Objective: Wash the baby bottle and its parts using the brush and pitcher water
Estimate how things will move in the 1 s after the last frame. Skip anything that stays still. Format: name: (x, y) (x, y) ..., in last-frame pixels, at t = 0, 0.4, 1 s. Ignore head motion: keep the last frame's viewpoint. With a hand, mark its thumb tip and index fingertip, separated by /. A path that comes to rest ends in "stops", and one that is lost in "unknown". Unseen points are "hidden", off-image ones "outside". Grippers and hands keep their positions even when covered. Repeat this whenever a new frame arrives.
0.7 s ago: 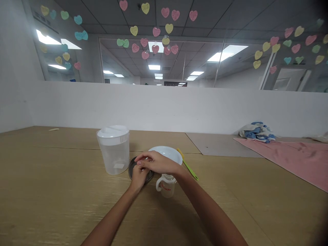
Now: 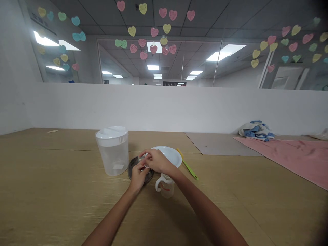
right hand: (147, 163)/(138, 158) (146, 163)/(139, 165) (147, 154)/(138, 155)

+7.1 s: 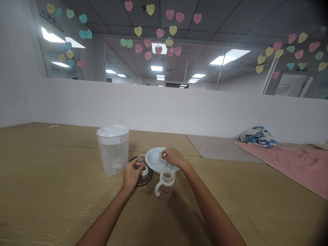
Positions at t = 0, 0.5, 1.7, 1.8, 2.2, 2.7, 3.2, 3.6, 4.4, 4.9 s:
white bottle collar ring: (145, 171) (144, 170) (142, 161) (142, 160) (146, 159) (150, 163) (149, 162) (162, 150) (165, 174) (166, 174)
silicone bottle nipple: (161, 156) (161, 165) (165, 161) (166, 162) (158, 162) (148, 163) (146, 162) (156, 147) (167, 167) hidden
left hand: (144, 164)/(142, 157) (144, 167)/(144, 164) (139, 160)/(139, 160) (139, 159)/(139, 159) (144, 163)/(144, 159) (143, 163)/(143, 162) (141, 163)/(141, 160) (147, 168)/(140, 153) (161, 186)/(161, 162) (162, 186)/(161, 162)
right hand: (164, 157)/(162, 158) (163, 167)/(161, 166) (166, 177)/(167, 168) (167, 176)/(166, 166) (154, 172)/(150, 154) (148, 172)/(146, 164) (145, 168)/(141, 159) (157, 154)/(156, 148) (168, 176)/(162, 170) (159, 168)/(168, 170)

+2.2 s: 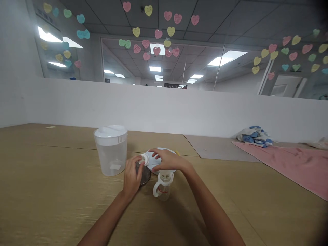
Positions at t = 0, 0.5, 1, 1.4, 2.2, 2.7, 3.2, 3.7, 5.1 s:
white bottle collar ring: (145, 159) (149, 164) (147, 163) (160, 151) (164, 174) (164, 174) stops
silicone bottle nipple: (156, 163) (147, 164) (144, 162) (154, 148) (165, 167) hidden hidden hidden hidden
left hand: (142, 164)/(142, 159) (141, 163)/(142, 162) (139, 163)/(139, 161) (145, 168)/(138, 153) (159, 186)/(159, 162) (160, 186)/(160, 162) (160, 185)/(159, 161) (161, 185)/(158, 160) (164, 186)/(158, 161)
right hand: (153, 172)/(148, 154) (146, 173)/(144, 165) (144, 168)/(139, 160) (155, 155)/(154, 148) (167, 176)/(160, 170) (157, 169)/(166, 170) (156, 169)/(161, 163) (157, 176)/(160, 167) (156, 171)/(163, 168)

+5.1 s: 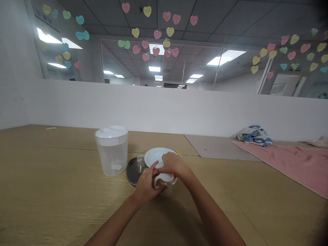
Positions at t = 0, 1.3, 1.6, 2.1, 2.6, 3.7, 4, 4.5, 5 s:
clear dome bottle cap: (140, 162) (141, 154) (161, 168) (167, 169) (167, 169) (169, 167) (182, 160) (175, 163) hidden
left hand: (165, 186)/(158, 161) (141, 162)/(135, 153) (156, 178)/(153, 164) (165, 185)/(161, 163) (164, 184)/(161, 164) (166, 185)/(164, 169) stops
right hand: (157, 171)/(164, 167) (172, 172)/(173, 160) (165, 180)/(165, 171) (168, 175)/(170, 164) (167, 175)/(170, 164) (166, 169)/(168, 162) (175, 164)/(183, 153) (174, 165)/(175, 155) (170, 166)/(168, 164)

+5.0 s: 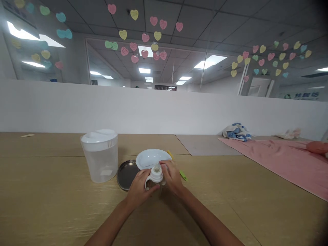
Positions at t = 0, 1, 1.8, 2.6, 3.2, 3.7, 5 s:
white bottle collar ring: (157, 172) (160, 170) (180, 156) (171, 160) (165, 163) (170, 160) (169, 157)
silicone bottle nipple: (157, 167) (161, 166) (181, 158) (172, 162) (165, 161) (170, 159) (171, 157)
right hand: (161, 166)/(159, 165) (159, 174)/(159, 158) (174, 156)/(183, 151) (167, 162)/(172, 156) (161, 164)/(162, 160) (169, 163)/(168, 155) (168, 159)/(170, 158)

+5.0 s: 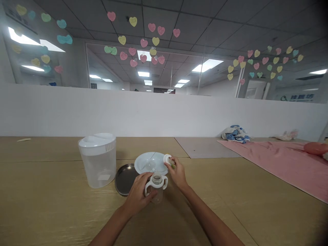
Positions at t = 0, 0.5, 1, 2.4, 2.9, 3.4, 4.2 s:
translucent pitcher with white lid: (98, 161) (98, 161) (98, 161) hidden hidden (121, 150) (122, 154)
white bottle collar ring: (168, 160) (171, 160) (166, 164) (160, 167) (161, 168) (161, 166) (156, 165)
right hand: (166, 163)/(169, 161) (171, 164)/(168, 160) (169, 167)/(164, 161) (165, 166)/(161, 161) (164, 168)/(161, 161) (164, 167)/(161, 160) (174, 161)/(171, 160)

